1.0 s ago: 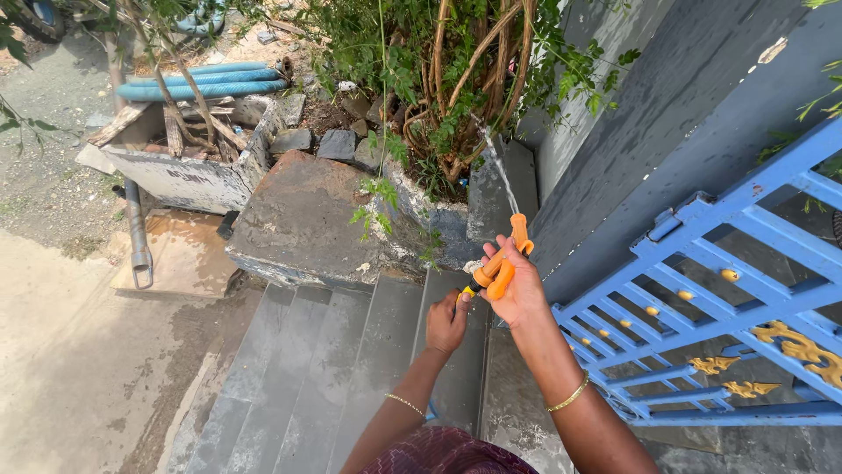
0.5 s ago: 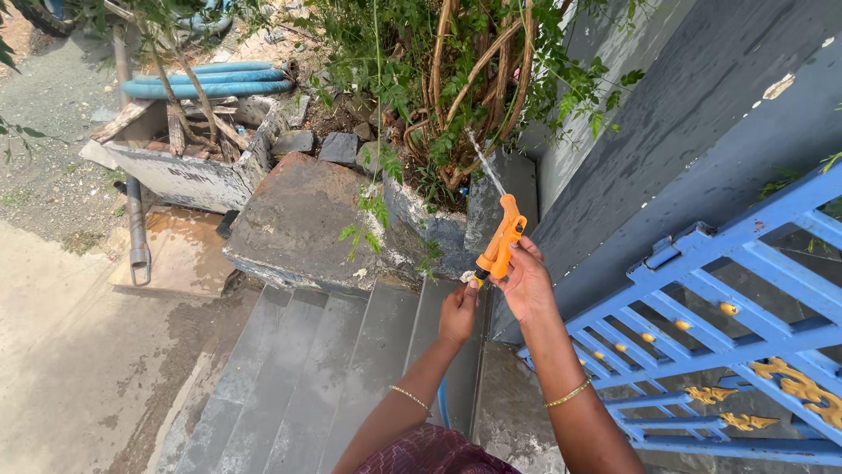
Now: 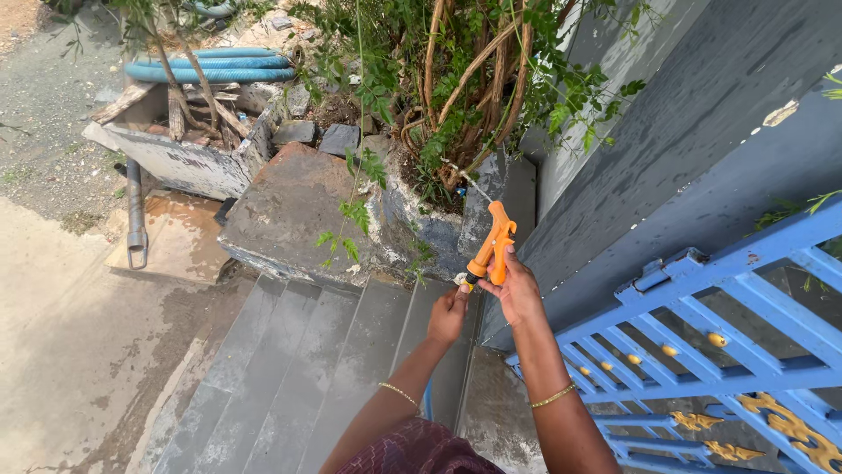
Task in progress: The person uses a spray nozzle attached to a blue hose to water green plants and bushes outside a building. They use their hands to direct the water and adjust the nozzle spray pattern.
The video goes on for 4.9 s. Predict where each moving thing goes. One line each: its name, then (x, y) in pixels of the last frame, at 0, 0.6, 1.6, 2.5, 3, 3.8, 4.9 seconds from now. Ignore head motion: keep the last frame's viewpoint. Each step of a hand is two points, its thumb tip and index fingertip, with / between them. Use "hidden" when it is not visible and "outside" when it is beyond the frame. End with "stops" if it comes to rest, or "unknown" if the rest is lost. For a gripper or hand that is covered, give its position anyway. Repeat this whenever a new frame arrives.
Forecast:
orange spray nozzle: (495, 242) (527, 241) (520, 242) (531, 269) (532, 291) (515, 311) (521, 268)
thin blue hose with yellow connector: (428, 402) (434, 398) (441, 391) (435, 412) (433, 432) (431, 446) (425, 402)
left hand: (463, 286)/(464, 307) (490, 282)/(485, 302) (485, 286)/(484, 310) (491, 306)/(478, 312) (491, 327)/(478, 340) (477, 347)/(472, 370) (479, 293)/(474, 318)
right hand: (513, 249)/(495, 255) (543, 252)/(522, 255) (517, 250)/(505, 248) (515, 286)/(522, 261) (516, 308)/(524, 283) (499, 345)/(506, 307) (499, 300)/(515, 262)

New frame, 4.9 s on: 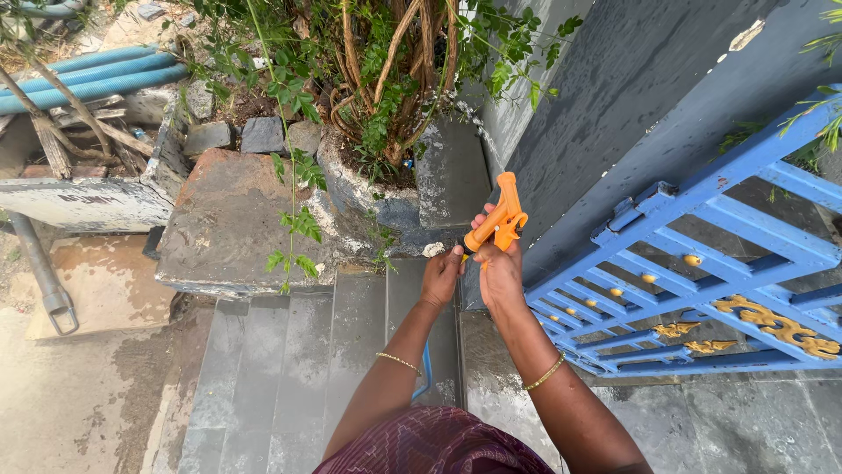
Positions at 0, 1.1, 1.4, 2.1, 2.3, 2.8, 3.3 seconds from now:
orange spray nozzle: (496, 215) (495, 248) (481, 259) (484, 360) (501, 376) (530, 359) (634, 242)
thin blue hose with yellow connector: (426, 370) (431, 392) (429, 401) outside outside outside (521, 472)
left hand: (458, 248)/(458, 273) (448, 264)/(454, 288) (436, 274)/(444, 297) (463, 415)/(445, 435) (478, 431)/(460, 448) (501, 414)/(488, 433) (564, 294)/(532, 310)
right hand: (479, 254)/(489, 209) (474, 280)/(488, 239) (460, 289)/(472, 253) (476, 408)/(470, 360) (489, 411)/(483, 373) (519, 394)/(507, 359) (617, 273)/(622, 228)

